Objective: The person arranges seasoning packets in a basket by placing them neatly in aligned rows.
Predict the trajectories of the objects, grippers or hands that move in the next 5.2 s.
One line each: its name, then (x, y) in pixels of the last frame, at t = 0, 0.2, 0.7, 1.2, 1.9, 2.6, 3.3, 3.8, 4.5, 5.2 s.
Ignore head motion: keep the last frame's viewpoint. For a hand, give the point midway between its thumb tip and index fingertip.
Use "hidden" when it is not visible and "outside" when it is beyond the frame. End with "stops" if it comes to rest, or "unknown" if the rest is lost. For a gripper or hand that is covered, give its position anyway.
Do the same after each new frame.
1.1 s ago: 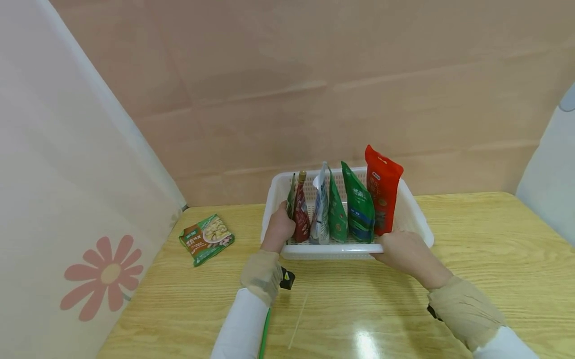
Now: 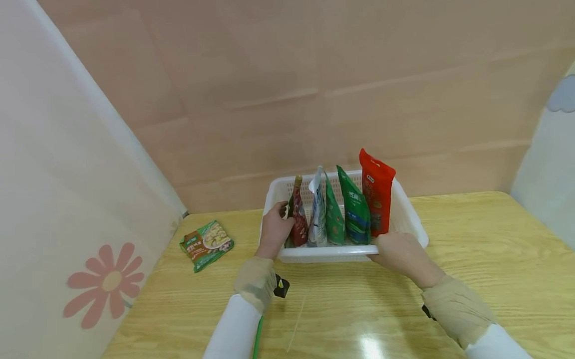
thin dark green seasoning packet: (290, 207) (290, 209) (290, 212) (288, 221) stops
left hand: (293, 211) (293, 211) (292, 214) (285, 216) (239, 223) (201, 247) (197, 256) (197, 259) (199, 264) (199, 267)

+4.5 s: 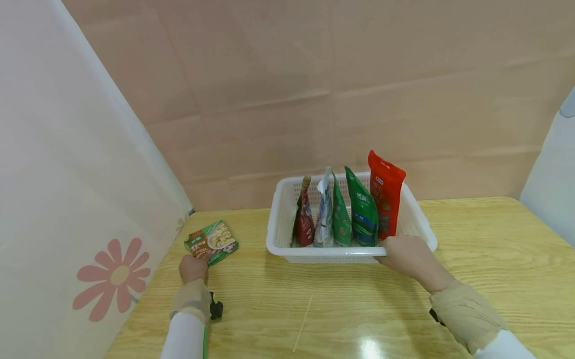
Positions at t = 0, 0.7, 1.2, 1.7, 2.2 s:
green and brown mushroom soup packet: (212, 242) (212, 244) (207, 245) (214, 228) (227, 205)
left hand: (204, 261) (205, 265) (200, 262) (209, 245) (225, 225)

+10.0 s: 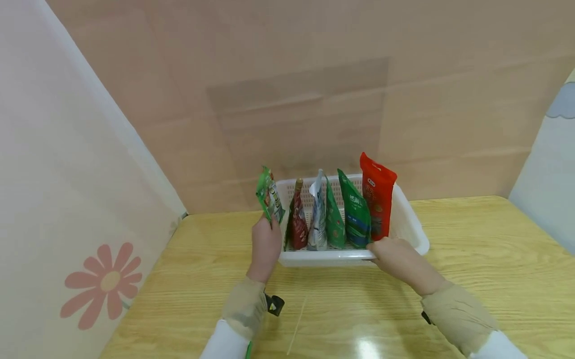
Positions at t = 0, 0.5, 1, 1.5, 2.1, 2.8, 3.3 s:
green and brown mushroom soup packet: (270, 199) (282, 206) (292, 207) (288, 209) (291, 210) stops
left hand: (281, 218) (285, 214) (293, 220) (291, 216) (295, 215) stops

